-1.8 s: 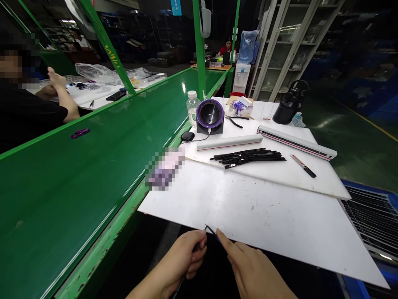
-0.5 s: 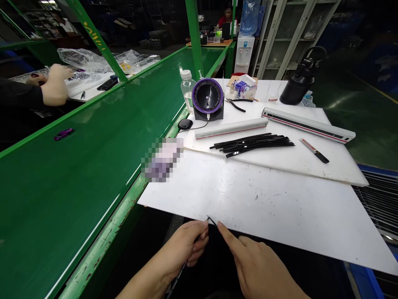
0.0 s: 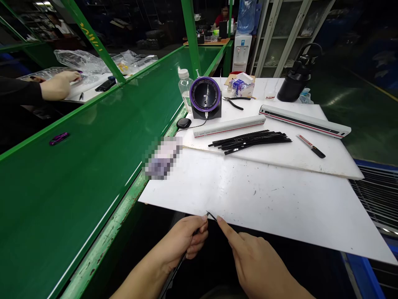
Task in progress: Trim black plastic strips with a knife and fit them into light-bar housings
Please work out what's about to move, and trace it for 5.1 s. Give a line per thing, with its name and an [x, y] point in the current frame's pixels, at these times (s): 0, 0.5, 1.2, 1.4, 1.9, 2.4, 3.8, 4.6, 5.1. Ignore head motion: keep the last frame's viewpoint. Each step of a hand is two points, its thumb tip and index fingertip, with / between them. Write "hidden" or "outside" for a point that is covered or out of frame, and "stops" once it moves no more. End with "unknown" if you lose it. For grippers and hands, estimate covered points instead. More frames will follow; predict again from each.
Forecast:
blue utility knife: [215, 219] [232, 237] [212, 220] [211, 218] [211, 218] [212, 219] [213, 219] [217, 218] [220, 219]
black plastic strip: [180, 262] [179, 264] [192, 234] [192, 233] [193, 232] [193, 233] [193, 234] [195, 241] [197, 240]
left hand: [208, 218]/[202, 231] [208, 220]/[201, 233] [205, 216]/[199, 232] [205, 214]/[199, 231] [206, 214]/[198, 232] [207, 214]/[199, 231] [206, 216]/[199, 235] [207, 219]/[204, 236] [209, 219]/[209, 236]
right hand: [241, 251]/[218, 219] [247, 257]/[217, 223] [234, 244]/[214, 219] [236, 244]/[214, 218] [236, 250]/[214, 220] [236, 248]/[214, 219] [239, 247]/[217, 220] [239, 245]/[220, 219] [243, 244]/[223, 218]

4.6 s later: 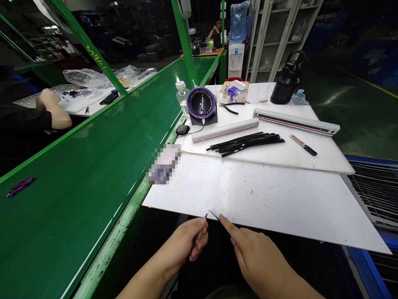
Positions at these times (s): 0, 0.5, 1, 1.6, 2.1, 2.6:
right hand: [238, 241]/[220, 218] [242, 240]/[222, 217] [245, 249]/[219, 221] [245, 247]/[221, 219] [239, 244]/[217, 218] [243, 247]/[218, 219]

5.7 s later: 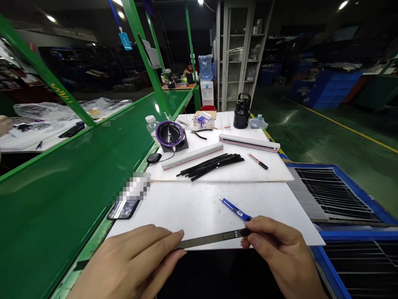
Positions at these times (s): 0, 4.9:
white light-bar housing with red stripe: [193, 156] [224, 157]
left hand: [178, 254]/[185, 234] [183, 164]/[185, 163]
right hand: [251, 236]/[249, 227] [257, 154]/[266, 147]

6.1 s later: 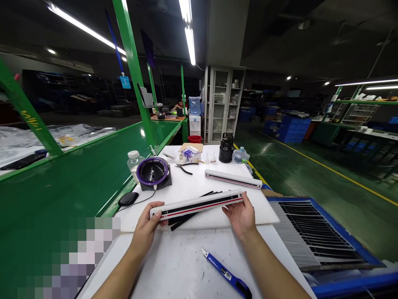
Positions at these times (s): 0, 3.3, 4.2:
black plastic strip: hidden [193, 202] [228, 203]
white light-bar housing with red stripe: [198, 205] [197, 208] [168, 193]
left hand: [163, 209]/[163, 205] [162, 233]/[165, 223] [143, 205]/[140, 200]
right hand: [243, 191]/[234, 193] [226, 197]/[224, 203] [224, 200]/[222, 201]

